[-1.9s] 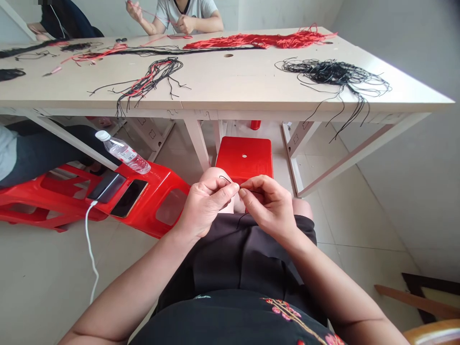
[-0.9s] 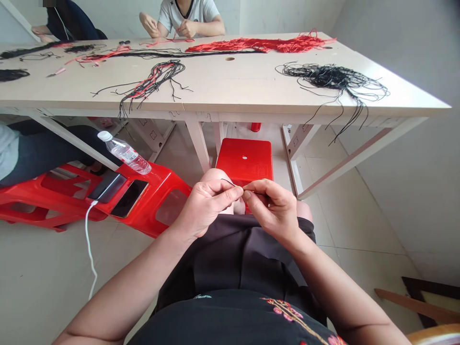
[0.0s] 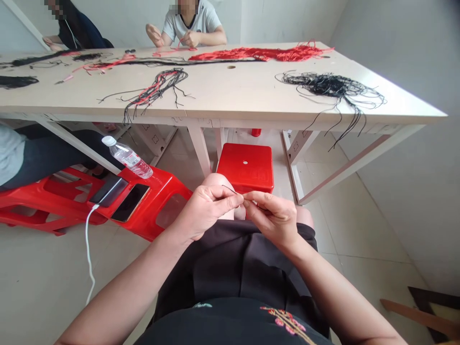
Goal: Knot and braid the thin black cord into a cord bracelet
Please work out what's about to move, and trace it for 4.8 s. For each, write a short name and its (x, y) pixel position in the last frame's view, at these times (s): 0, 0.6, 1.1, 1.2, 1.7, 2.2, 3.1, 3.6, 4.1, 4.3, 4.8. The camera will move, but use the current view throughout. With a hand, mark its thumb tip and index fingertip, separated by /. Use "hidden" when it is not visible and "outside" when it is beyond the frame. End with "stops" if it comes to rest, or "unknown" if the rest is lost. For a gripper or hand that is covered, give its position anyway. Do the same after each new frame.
thin black cord: (241, 196) (219, 206) (222, 202) (225, 195) (239, 202) (234, 202) (230, 206) (235, 201) (238, 205) (239, 209) (239, 209)
left hand: (245, 200)/(241, 207) (232, 215)/(222, 227) (233, 218)/(230, 225) (238, 219)/(236, 223) (236, 198)/(230, 209) (233, 195)/(228, 212) (226, 198)/(235, 200) (233, 208)/(235, 205) (237, 214)/(235, 204) (237, 215)/(235, 204) (235, 213)/(241, 211)
right hand: (246, 204)/(242, 203) (223, 209)/(223, 213) (226, 202)/(228, 211) (229, 197)/(230, 205) (243, 195)/(242, 195) (238, 208)/(239, 206) (236, 210)/(233, 209) (242, 212)/(239, 188) (246, 206)/(243, 207) (243, 211)/(244, 215) (242, 209)/(242, 216)

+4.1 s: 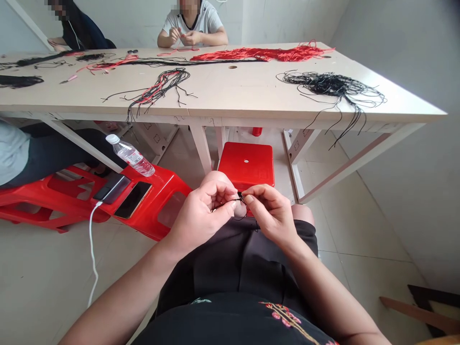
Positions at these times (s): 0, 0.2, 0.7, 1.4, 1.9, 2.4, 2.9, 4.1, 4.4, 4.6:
thin black cord: (239, 197) (240, 201) (240, 201) (241, 198) (242, 197) (241, 199) (241, 209) (223, 187) (226, 183) (229, 181)
left hand: (238, 205)/(236, 196) (238, 206)/(237, 196) (236, 205)/(242, 203) (234, 202)/(237, 199) (238, 199)/(239, 191) (237, 203)/(239, 198) (233, 213)/(230, 218) (175, 187)/(175, 173) (177, 181)/(177, 173) (183, 177)/(183, 177)
right hand: (247, 199)/(244, 199) (244, 203)/(245, 207) (243, 201)/(243, 208) (246, 202)/(243, 194) (248, 198)/(246, 202) (247, 197)/(245, 201) (243, 210)/(241, 215) (270, 188)/(273, 196) (274, 184)/(275, 192) (276, 181)/(276, 189)

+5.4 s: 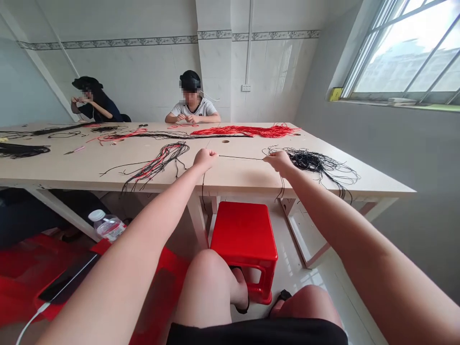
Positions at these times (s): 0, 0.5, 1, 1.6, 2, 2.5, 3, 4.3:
thin black cord: (241, 157) (240, 159) (240, 159) (240, 159) (240, 159) (239, 158) (219, 201) hidden
left hand: (218, 158)/(216, 160) (220, 160)/(220, 161) (220, 161)/(220, 161) (220, 161)/(220, 160) (221, 161)/(220, 161) (219, 161)/(220, 161) (228, 212)/(229, 194) outside
right hand: (265, 162)/(271, 162) (260, 160)/(261, 161) (260, 160)/(260, 161) (260, 160)/(260, 161) (260, 160)/(260, 161) (260, 160)/(260, 161) (227, 201)/(230, 209) unknown

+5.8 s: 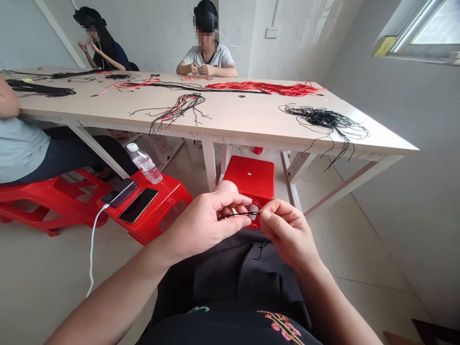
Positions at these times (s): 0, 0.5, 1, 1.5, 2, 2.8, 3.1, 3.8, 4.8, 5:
thin black cord: (248, 214) (252, 220) (251, 215) (255, 215) (254, 216) (254, 220) (254, 216) (254, 214) (250, 208) (253, 216)
left hand: (249, 221)/(254, 205) (246, 222)/(248, 224) (248, 218)/(254, 204) (254, 220)/(254, 199) (251, 221)/(255, 201) (249, 224)/(259, 223) (250, 223)/(252, 214) (246, 218)/(250, 221) (250, 208)/(245, 214) (254, 212)/(246, 217)
right hand: (264, 211)/(267, 222) (258, 219)/(261, 227) (255, 220)/(255, 216) (262, 213)/(261, 223) (257, 219)/(255, 223) (257, 224)/(256, 230) (260, 216)/(259, 224) (262, 212)/(264, 225) (252, 220)/(247, 221) (256, 226)/(255, 231)

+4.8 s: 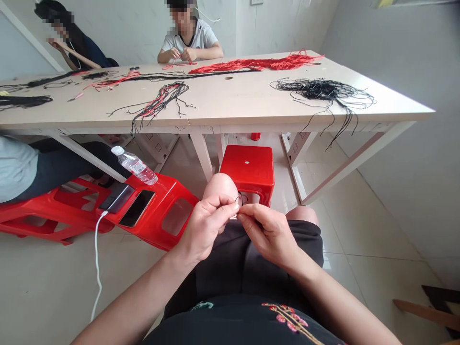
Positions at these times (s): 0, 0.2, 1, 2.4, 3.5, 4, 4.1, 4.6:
thin black cord: (239, 205) (243, 214) (242, 220) (243, 204) (244, 203) (238, 209) (238, 208) (240, 204)
left hand: (239, 205)/(234, 212) (242, 209)/(235, 216) (243, 223)/(229, 208) (221, 202)/(218, 207) (234, 196)/(229, 203) (237, 202)/(231, 198) (237, 203)/(231, 197) (241, 206)/(240, 199)
right hand: (242, 218)/(237, 220) (246, 225)/(246, 230) (248, 223)/(244, 225) (268, 205)/(266, 205) (253, 212)/(249, 210) (240, 223)/(234, 226) (242, 220)/(236, 221) (243, 207)/(242, 209)

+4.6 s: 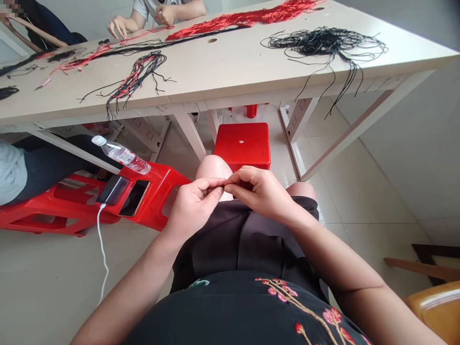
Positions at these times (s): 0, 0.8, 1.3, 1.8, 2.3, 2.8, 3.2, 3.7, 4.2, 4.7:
thin black cord: (224, 186) (223, 187) (230, 195) (226, 184) (225, 185) (225, 177) (227, 183) (228, 188) (228, 195) (228, 188)
left hand: (225, 188)/(226, 180) (221, 187)/(218, 184) (231, 202)/(230, 198) (220, 184)/(220, 183) (219, 182)/(218, 179) (222, 181)/(221, 178) (223, 180)/(222, 179) (216, 176)/(215, 174) (216, 174)/(215, 174) (228, 182)/(225, 181)
right hand: (227, 188)/(227, 190) (228, 191)/(232, 186) (230, 184)/(227, 185) (226, 188)/(227, 192) (230, 183)/(229, 182) (227, 185)/(224, 184) (232, 187)/(231, 192) (243, 206)/(250, 214) (241, 215)/(242, 203) (228, 199)/(226, 201)

